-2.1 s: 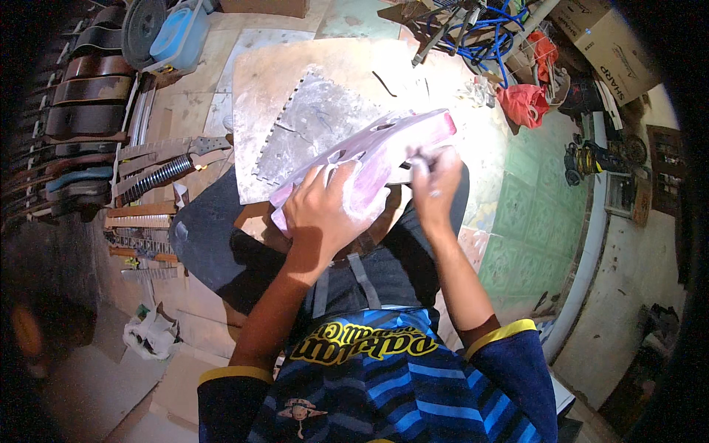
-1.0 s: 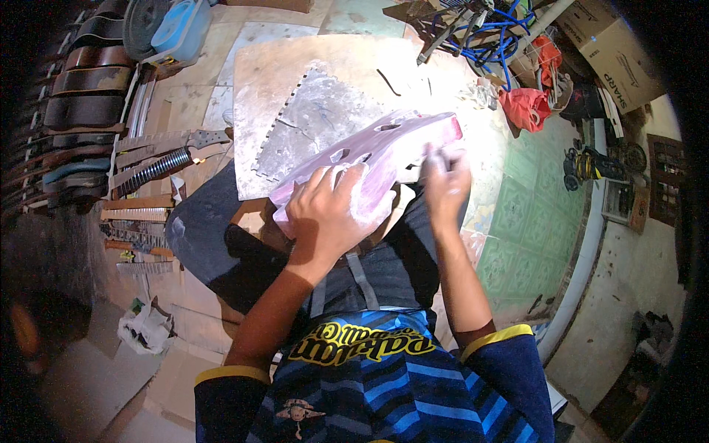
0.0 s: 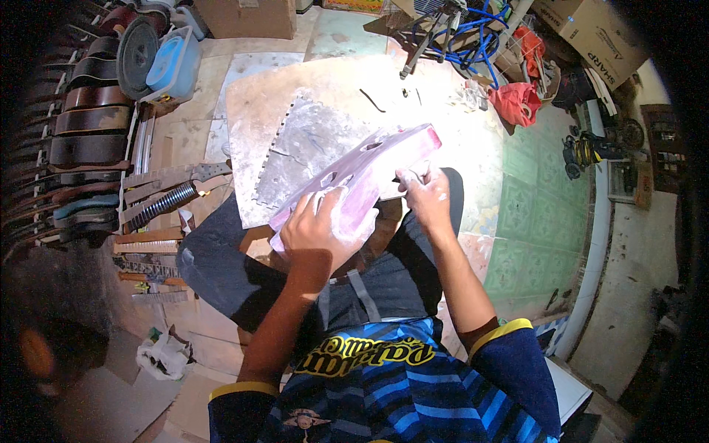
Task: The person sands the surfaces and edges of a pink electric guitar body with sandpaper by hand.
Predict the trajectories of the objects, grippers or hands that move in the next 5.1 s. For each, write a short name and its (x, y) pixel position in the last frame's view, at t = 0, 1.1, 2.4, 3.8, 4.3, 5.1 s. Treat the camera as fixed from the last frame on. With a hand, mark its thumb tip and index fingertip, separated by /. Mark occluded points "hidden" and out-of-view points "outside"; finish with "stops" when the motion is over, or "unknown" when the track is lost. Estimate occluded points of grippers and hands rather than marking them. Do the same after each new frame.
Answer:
piece of sandpaper: (408, 177) (407, 180) (401, 202) (463, 178) (425, 201) (383, 160)
left hand: (365, 220)/(338, 189) (367, 222)/(339, 191) (366, 219)/(337, 190) (360, 214)/(332, 187) (347, 197)/(319, 174) (352, 200)/(323, 176)
right hand: (400, 170)/(403, 177) (400, 174)/(403, 178) (401, 175)/(404, 173) (477, 150)/(477, 147) (432, 178)/(415, 174) (387, 190)/(372, 155)

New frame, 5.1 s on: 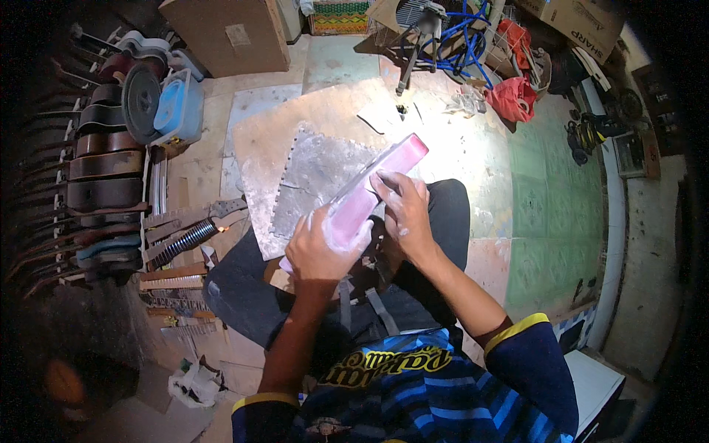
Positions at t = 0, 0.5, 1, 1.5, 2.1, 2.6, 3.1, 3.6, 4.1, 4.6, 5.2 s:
piece of sandpaper: (383, 184) (387, 186) (389, 189) (391, 180) (404, 155) (387, 175) (371, 175) (366, 177) (364, 181) (363, 180) (368, 177)
left hand: (359, 225)/(329, 207) (361, 227)/(330, 208) (362, 228)/(331, 207) (362, 227)/(332, 207) (363, 227)/(333, 207) (363, 224)/(330, 206) (356, 219)/(324, 200) (353, 217)/(320, 200) stops
right hand: (391, 211)/(371, 181) (390, 204)/(371, 180) (401, 199)/(383, 173) (407, 188)/(389, 171) (405, 180)/(387, 157) (398, 198)/(375, 171) (390, 210)/(366, 173) (381, 205)/(362, 171) (383, 207)/(366, 175) (380, 207)/(364, 174) (393, 189)/(373, 159)

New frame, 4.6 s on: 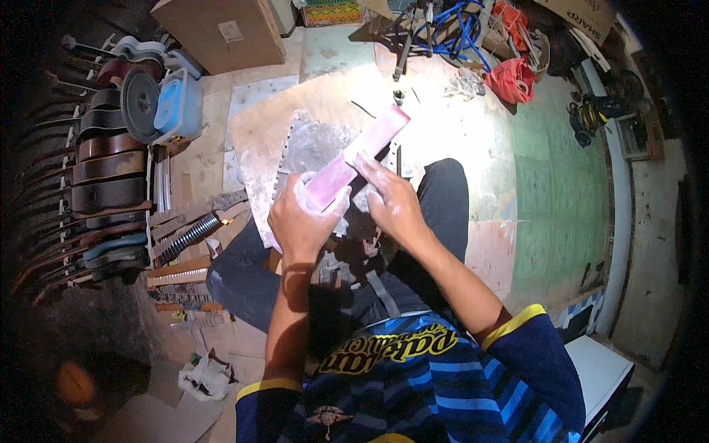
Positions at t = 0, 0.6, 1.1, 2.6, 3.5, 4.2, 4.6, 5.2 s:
piece of sandpaper: (358, 161) (363, 158) (363, 159) (334, 201) (386, 137) (387, 133) (348, 161) (347, 170)
left hand: (344, 193)/(311, 178) (348, 194)/(316, 179) (353, 200)/(321, 184) (348, 207)/(320, 187) (347, 204)/(317, 184) (341, 201)/(313, 182) stops
right hand: (376, 188)/(358, 155) (389, 169)/(367, 139) (390, 172)/(367, 148) (368, 220)/(336, 194) (391, 168)/(372, 138) (397, 163)/(381, 126) (365, 185)/(348, 152) (368, 195)/(347, 164)

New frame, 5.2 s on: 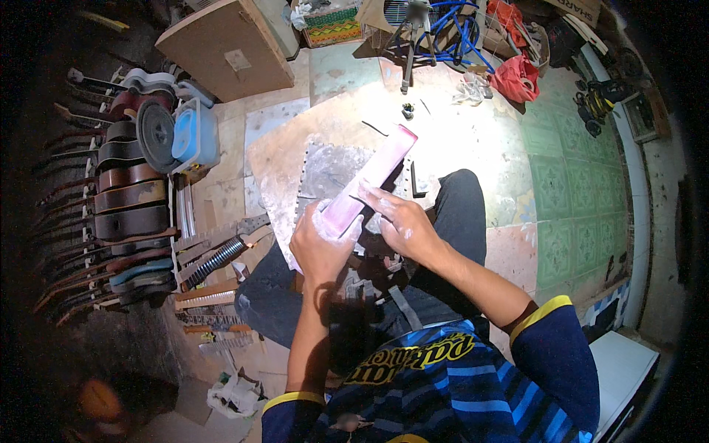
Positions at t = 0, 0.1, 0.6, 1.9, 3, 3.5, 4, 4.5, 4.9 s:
piece of sandpaper: (362, 193) (370, 181) (377, 186) (368, 179) (356, 200) (349, 194) (373, 173) (425, 154) (386, 190)
left hand: (357, 220)/(327, 204) (357, 221)/(327, 204) (357, 221)/(325, 206) (359, 224)/(331, 210) (357, 219)/(319, 197) (351, 220)/(290, 190) (357, 219)/(333, 193) (332, 197)/(312, 184) (335, 185)/(300, 171)
right hand: (384, 215)/(362, 187) (387, 206)/(365, 177) (391, 207)/(368, 177) (387, 208)/(363, 180) (370, 231)/(345, 201) (368, 230)/(337, 200) (400, 193)/(364, 166) (423, 167)/(420, 156) (389, 206)/(387, 176)

